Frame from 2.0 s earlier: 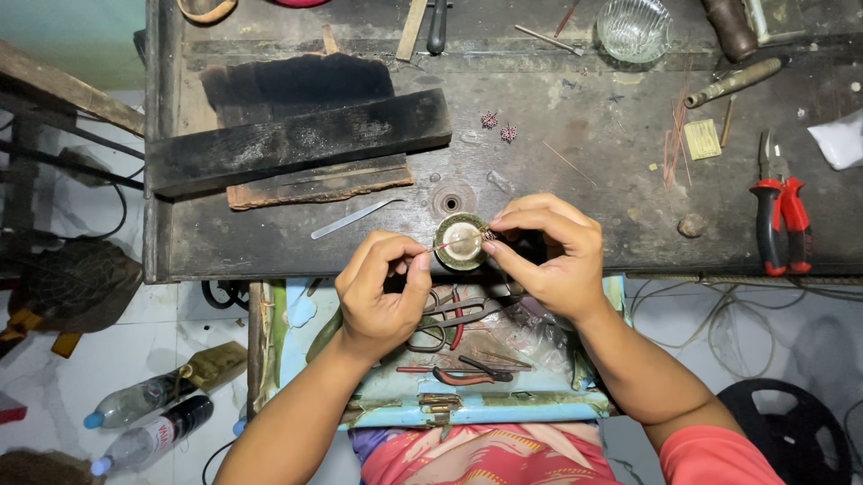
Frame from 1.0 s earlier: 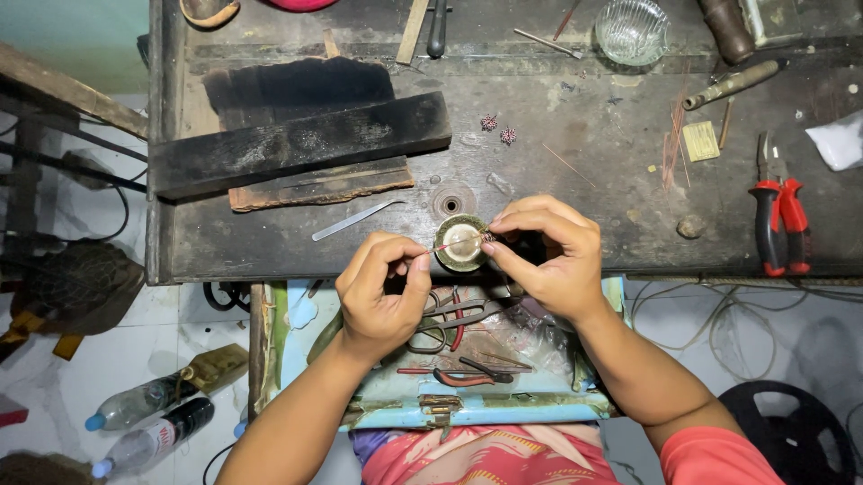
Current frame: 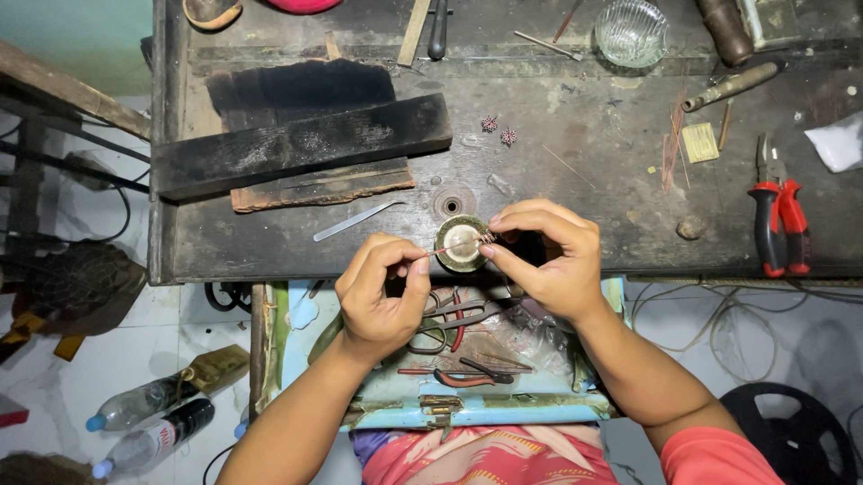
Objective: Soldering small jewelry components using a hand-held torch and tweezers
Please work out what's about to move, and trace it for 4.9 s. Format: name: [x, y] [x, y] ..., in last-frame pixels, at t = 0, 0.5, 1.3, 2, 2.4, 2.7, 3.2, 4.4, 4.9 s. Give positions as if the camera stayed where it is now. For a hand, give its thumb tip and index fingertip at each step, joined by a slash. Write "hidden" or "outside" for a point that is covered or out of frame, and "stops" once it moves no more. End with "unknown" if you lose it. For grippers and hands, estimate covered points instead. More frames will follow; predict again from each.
small beaded copper jewelry piece: [485, 238] [485, 241] [485, 243] [484, 243] [484, 243] [486, 242] [487, 240] [496, 242] [469, 269]
left hand: [422, 255]/[422, 255] [416, 252]/[416, 252] [420, 251]/[420, 251] [419, 251]/[419, 251] [417, 251]/[417, 251] [415, 250]/[415, 250] [420, 252]/[420, 252] [433, 249]/[429, 236] [463, 288]/[466, 260]
right hand: [482, 240]/[493, 230] [483, 245]/[491, 232] [483, 249]/[487, 237] [484, 248]/[488, 237] [484, 247]/[488, 235] [482, 246]/[488, 231] [483, 246]/[490, 231] [489, 248]/[496, 241] [475, 285]/[472, 283]

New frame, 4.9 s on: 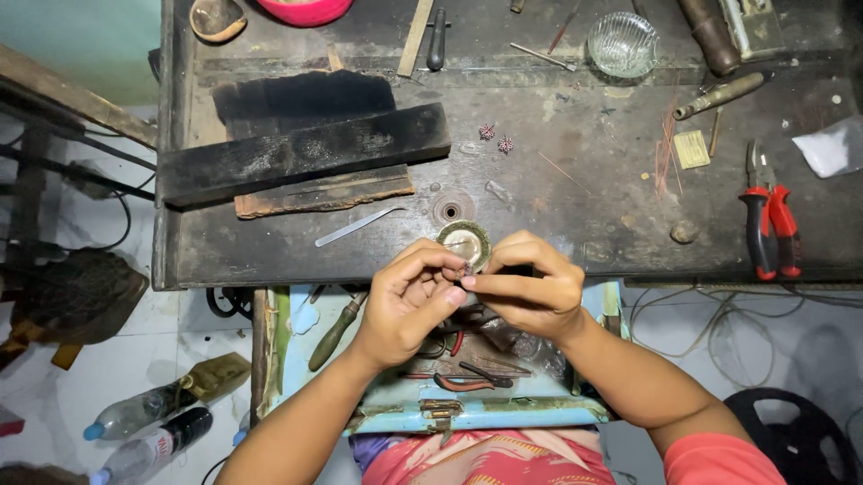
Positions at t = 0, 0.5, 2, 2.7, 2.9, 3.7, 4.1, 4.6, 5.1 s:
small beaded copper jewelry piece: [468, 272] [467, 272] [358, 140] [375, 134] stops
left hand: [463, 291]/[464, 263] [466, 284]/[465, 263] [354, 150]/[353, 132] [375, 145]/[370, 132] [380, 144]/[374, 130] [380, 148]/[376, 130] stops
right hand: [473, 288]/[471, 286] [471, 283]/[472, 289] [496, 248]/[516, 214] [482, 264]/[497, 229] [479, 266]/[493, 231] [473, 269]/[487, 235] [471, 272]/[483, 236] [468, 280]/[475, 248] [466, 282]/[471, 251]

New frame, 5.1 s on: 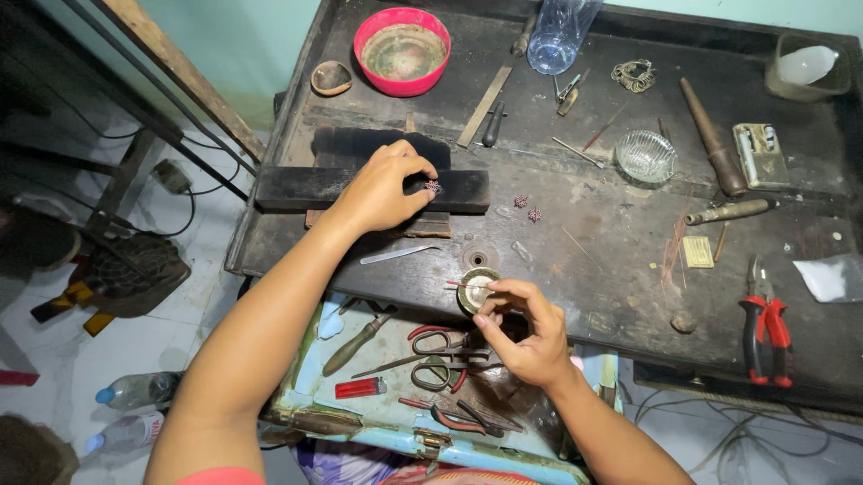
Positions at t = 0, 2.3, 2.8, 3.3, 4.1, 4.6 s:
light blue tool drawer: [441, 380] [451, 364] stops
hand-held soldering torch: hidden hidden hidden hidden [84, 185] [252, 346]
left hand: [429, 198]/[431, 182] [443, 411]/[439, 381] [125, 248]/[144, 240] [248, 201]/[252, 207] [128, 237]/[125, 228] [285, 383]/[299, 383]

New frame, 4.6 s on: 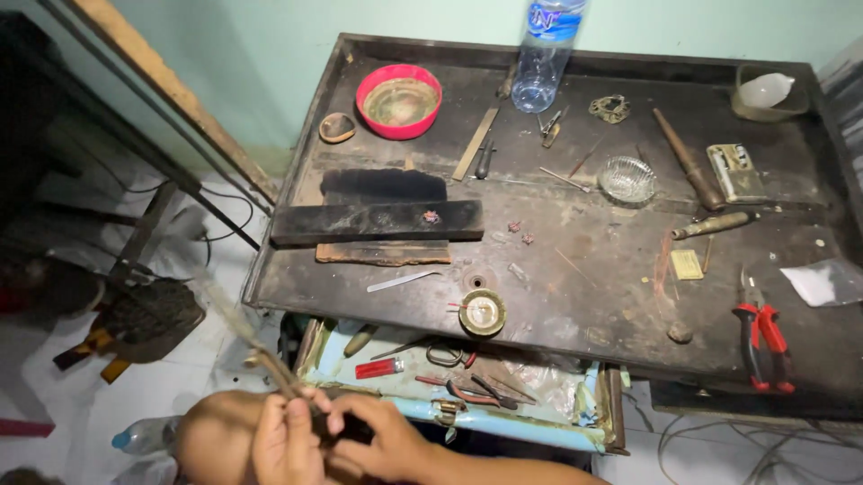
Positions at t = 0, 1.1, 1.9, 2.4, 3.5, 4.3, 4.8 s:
hand-held soldering torch: [270, 366] [430, 332] [465, 350] [475, 344] [449, 345] [416, 336] [389, 329]
red lighter: [379, 368] [376, 368] [382, 384] [387, 340] [425, 284] [372, 332] [372, 332]
left hand: [300, 403]/[313, 403] [365, 363]/[368, 360] [383, 387]/[379, 372] [381, 341]/[396, 338] [429, 254]/[444, 286] [409, 367]/[409, 351] [379, 353]/[377, 323]
right hand: [322, 450]/[331, 427] [395, 397]/[383, 393] [434, 413]/[435, 372] [446, 403]/[456, 358] [427, 413]/[463, 350] [407, 405]/[433, 334] [427, 427]/[425, 419]

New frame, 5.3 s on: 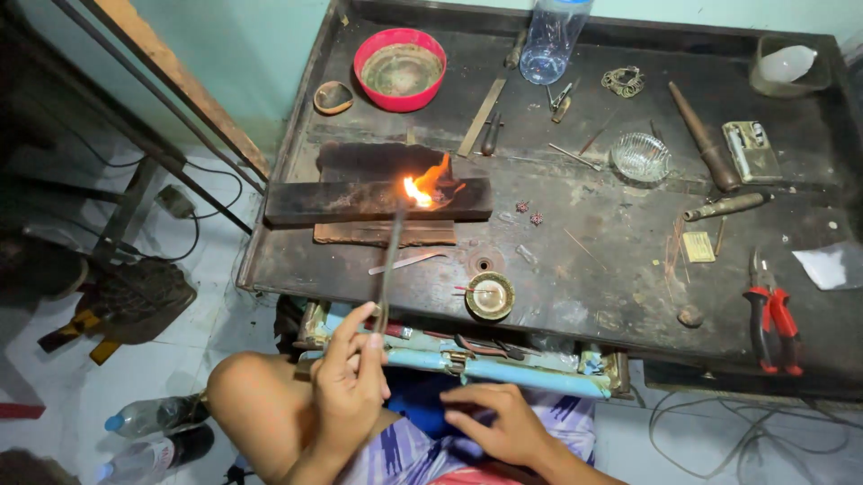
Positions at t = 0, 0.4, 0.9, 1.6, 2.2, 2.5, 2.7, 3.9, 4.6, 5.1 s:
hand-held soldering torch: [383, 307] [390, 306] [394, 309] [389, 295] [390, 289] [378, 291] [383, 296] [387, 276] [388, 277] [401, 289]
left hand: [377, 337]/[372, 305] [383, 344]/[381, 311] [382, 337]/[381, 306] [382, 325]/[378, 291] [382, 320]/[381, 285] [370, 325]/[367, 292] [372, 332]/[370, 299] [377, 309]/[379, 275] [376, 308]/[379, 275] [386, 319]/[390, 287]
right hand: [448, 412]/[442, 395] [507, 355]/[504, 357] [499, 356]/[495, 354] [501, 354]/[497, 349] stops

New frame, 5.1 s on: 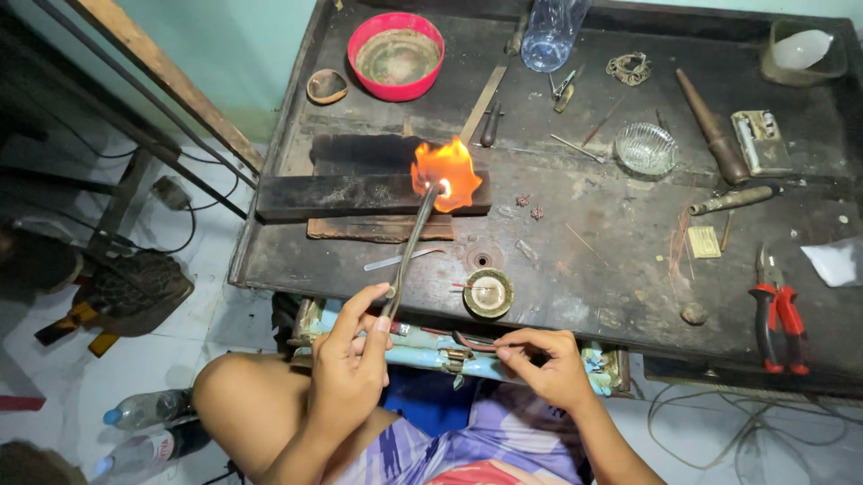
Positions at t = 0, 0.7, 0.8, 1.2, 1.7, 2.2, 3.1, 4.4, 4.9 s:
hand-held soldering torch: [395, 290] [381, 295] [389, 297] [396, 284] [387, 280] [382, 282] [391, 301] [385, 281] [376, 295]
left hand: [380, 321]/[384, 287] [367, 328]/[371, 293] [374, 329]/[379, 294] [380, 315]/[389, 280] [373, 315]/[379, 279] [369, 313]/[374, 278] [376, 332]/[383, 298] [372, 315]/[377, 280] [363, 329]/[366, 294]

